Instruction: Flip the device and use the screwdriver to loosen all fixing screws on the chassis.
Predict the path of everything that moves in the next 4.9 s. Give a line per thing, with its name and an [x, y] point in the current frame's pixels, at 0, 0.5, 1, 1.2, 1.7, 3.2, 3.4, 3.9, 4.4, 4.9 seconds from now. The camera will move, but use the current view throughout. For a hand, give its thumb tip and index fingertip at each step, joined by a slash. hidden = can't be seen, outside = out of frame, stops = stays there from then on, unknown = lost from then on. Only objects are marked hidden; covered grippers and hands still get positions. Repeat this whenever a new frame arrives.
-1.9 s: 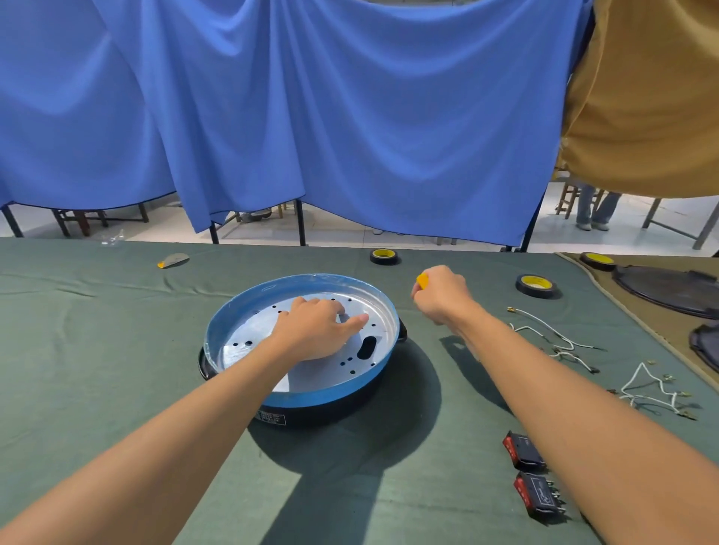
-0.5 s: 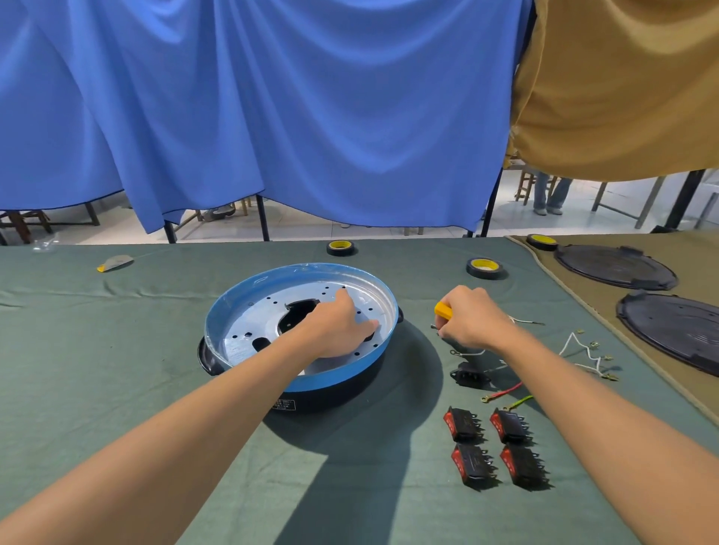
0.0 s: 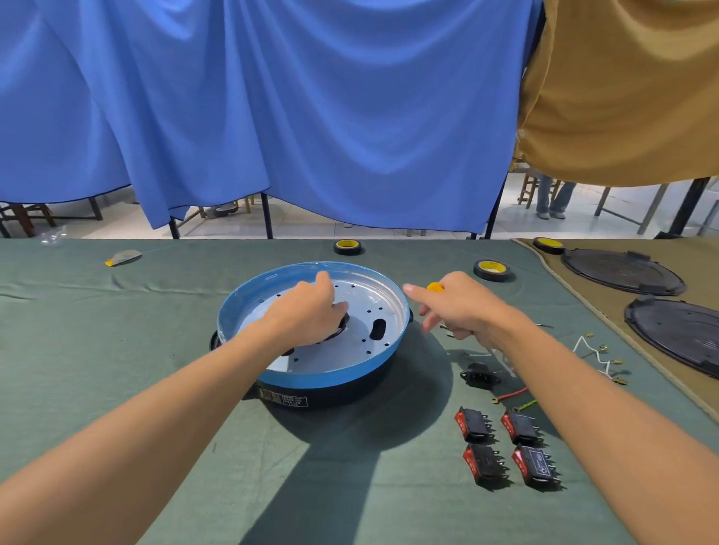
round blue and black electric cooker: [312, 333] [313, 329] [312, 337] [313, 350] [308, 352] [312, 344] stops
yellow-handled screwdriver: [436, 290] [404, 290] [407, 295] [406, 289] [408, 286] [398, 276] [395, 274] [401, 241] [399, 260] [383, 270]
left hand: [344, 298]/[326, 287] [330, 331]/[311, 347] [323, 336]/[308, 358] [338, 348]/[316, 358] [344, 338]/[306, 350] [347, 332]/[333, 323] [351, 327]/[334, 318] [344, 327]/[347, 323] [351, 331]/[350, 339] [377, 321]/[379, 314]
right hand: [403, 286]/[426, 318] [407, 309]/[406, 305] [407, 322]/[408, 309] [394, 312]/[407, 301] [392, 306]/[409, 297] [376, 289]/[372, 287] [378, 286]/[370, 285] [393, 207]/[388, 211] [396, 230]/[395, 233] [377, 200]/[389, 246]

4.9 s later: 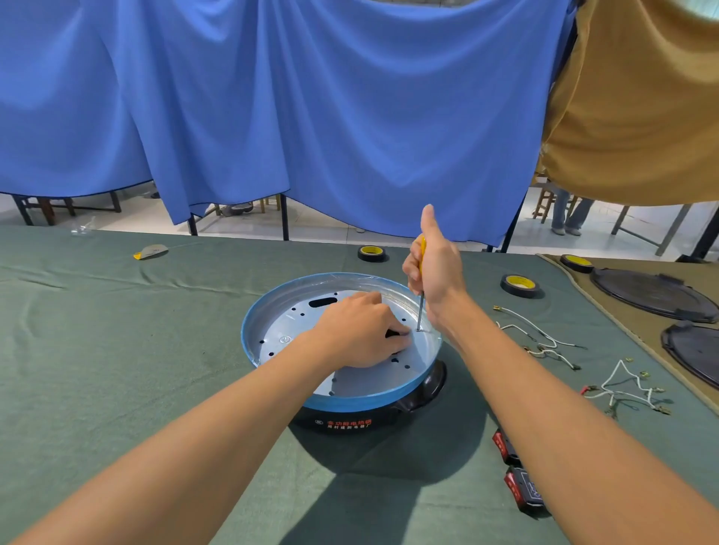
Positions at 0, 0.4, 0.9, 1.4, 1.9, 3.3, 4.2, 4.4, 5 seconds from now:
left hand: [412, 332]/[412, 325] [410, 332]/[402, 324] [411, 334]/[398, 323] [410, 337]/[399, 321] [408, 338]/[399, 323] [417, 345]/[399, 325] stops
right hand: [421, 209]/[431, 257] [398, 243]/[418, 258] [410, 266]/[437, 279] [411, 280]/[434, 281] [413, 287]/[415, 288] [417, 262]/[425, 262] [402, 252]/[435, 263] [417, 259]/[425, 260] [418, 254]/[432, 265]

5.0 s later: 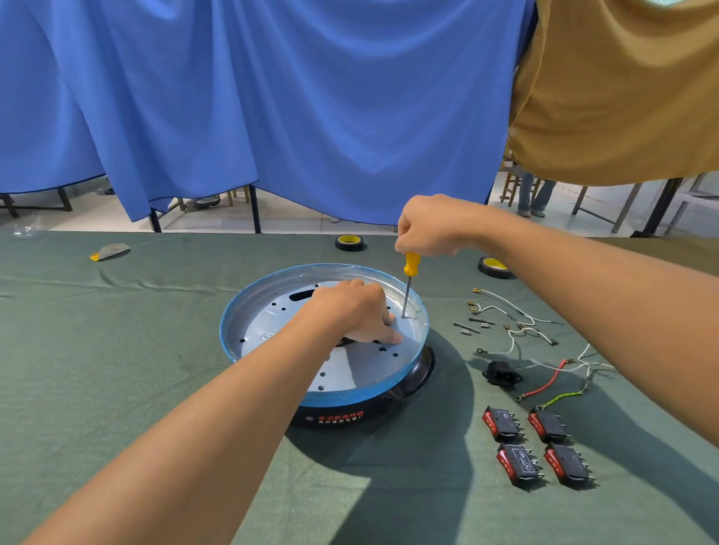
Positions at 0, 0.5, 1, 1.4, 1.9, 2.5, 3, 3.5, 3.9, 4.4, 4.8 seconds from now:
right hand: [400, 240]/[414, 251] [387, 240]/[421, 250] [401, 242]/[409, 247] [398, 231]/[422, 248] [405, 240]/[421, 251] [402, 236]/[424, 246] [391, 234]/[425, 241] [399, 241]/[415, 246] [394, 236]/[424, 243] [390, 238]/[422, 242] [403, 236]/[416, 240]

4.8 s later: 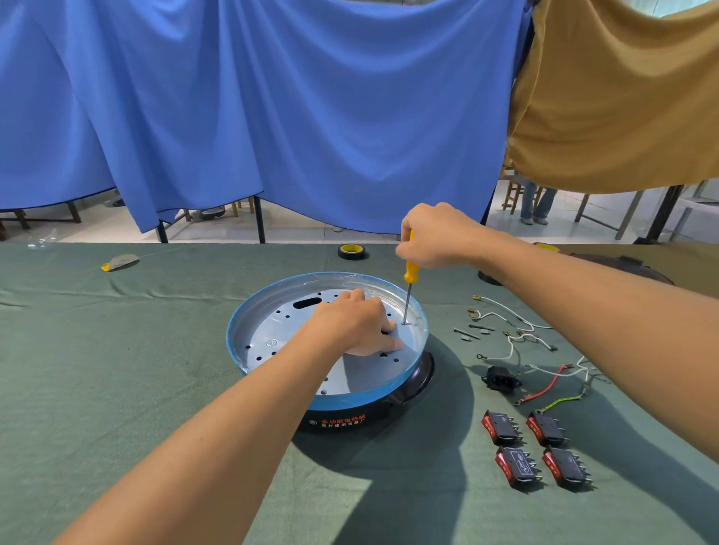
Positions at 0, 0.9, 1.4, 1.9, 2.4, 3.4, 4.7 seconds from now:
left hand: [402, 337]/[386, 320] [402, 338]/[384, 322] [402, 339]/[384, 321] [402, 338]/[387, 320] [402, 337]/[386, 320] [402, 338]/[386, 320] [399, 312]/[403, 298]
right hand: [402, 245]/[415, 249] [401, 251]/[414, 251] [392, 251]/[422, 257] [395, 251]/[420, 256] [406, 254]/[413, 252] [391, 258]/[418, 264] [401, 255]/[404, 255]

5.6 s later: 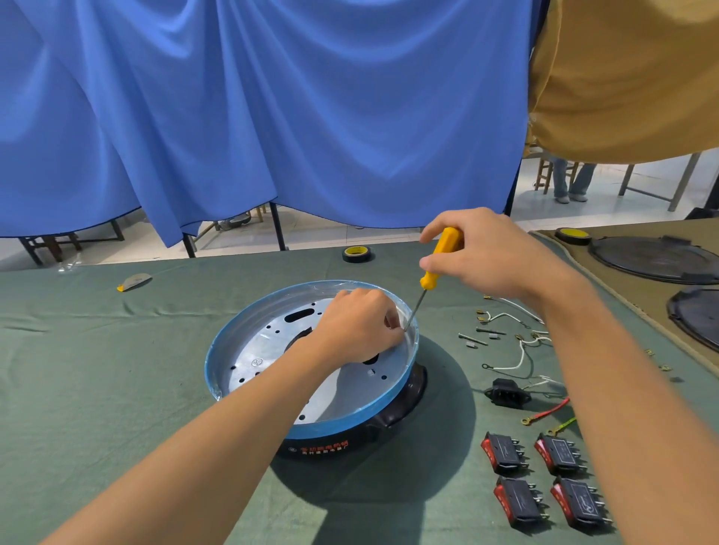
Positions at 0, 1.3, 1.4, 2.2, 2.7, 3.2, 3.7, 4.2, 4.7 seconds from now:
yellow-handled screwdriver: [430, 278] [423, 287] stops
left hand: [404, 325]/[397, 326] [408, 331]/[397, 325] [406, 332]/[398, 329] [407, 328]/[393, 324] [406, 321]/[404, 322] [408, 320]/[391, 321] [400, 322]/[406, 323] [405, 323]/[394, 310] [407, 316]/[398, 316]
right hand: [417, 258]/[416, 243] [412, 266]/[411, 255] [413, 266]/[414, 255] stops

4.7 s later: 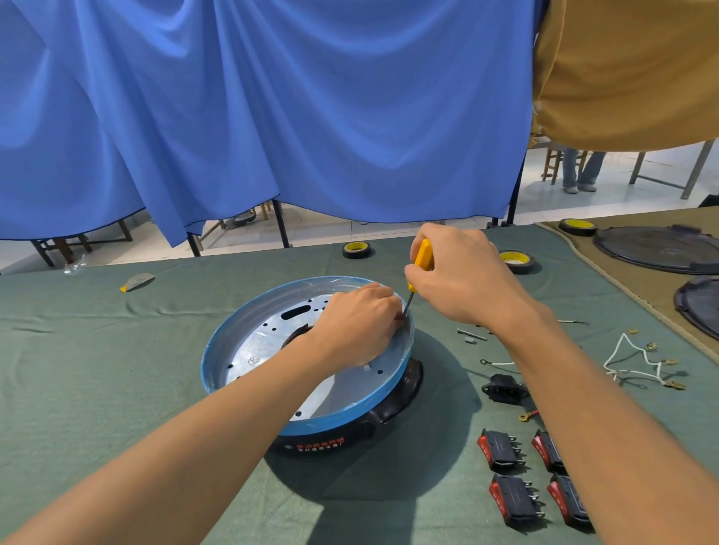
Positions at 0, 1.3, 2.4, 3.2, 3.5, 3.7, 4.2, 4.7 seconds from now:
yellow-handled screwdriver: [415, 280] [416, 280] [442, 256] [456, 317] [453, 298] [457, 280] [397, 272] [389, 294]
long metal screw: hidden [394, 321] hidden [449, 343] [453, 349] [453, 349] [453, 349] hidden
left hand: [404, 312]/[395, 312] [406, 315]/[391, 314] [402, 242]/[395, 269] [383, 294]/[378, 297] [375, 303]/[371, 306] [373, 312]/[352, 310] [364, 316]/[333, 338] [364, 324]/[344, 363]
right hand: [405, 263]/[411, 254] [409, 261]/[415, 255] [408, 266]/[422, 284] [455, 352]/[456, 333] [451, 318]/[462, 323] [431, 270]/[423, 256] [382, 249]/[392, 233] [366, 289]/[374, 271]

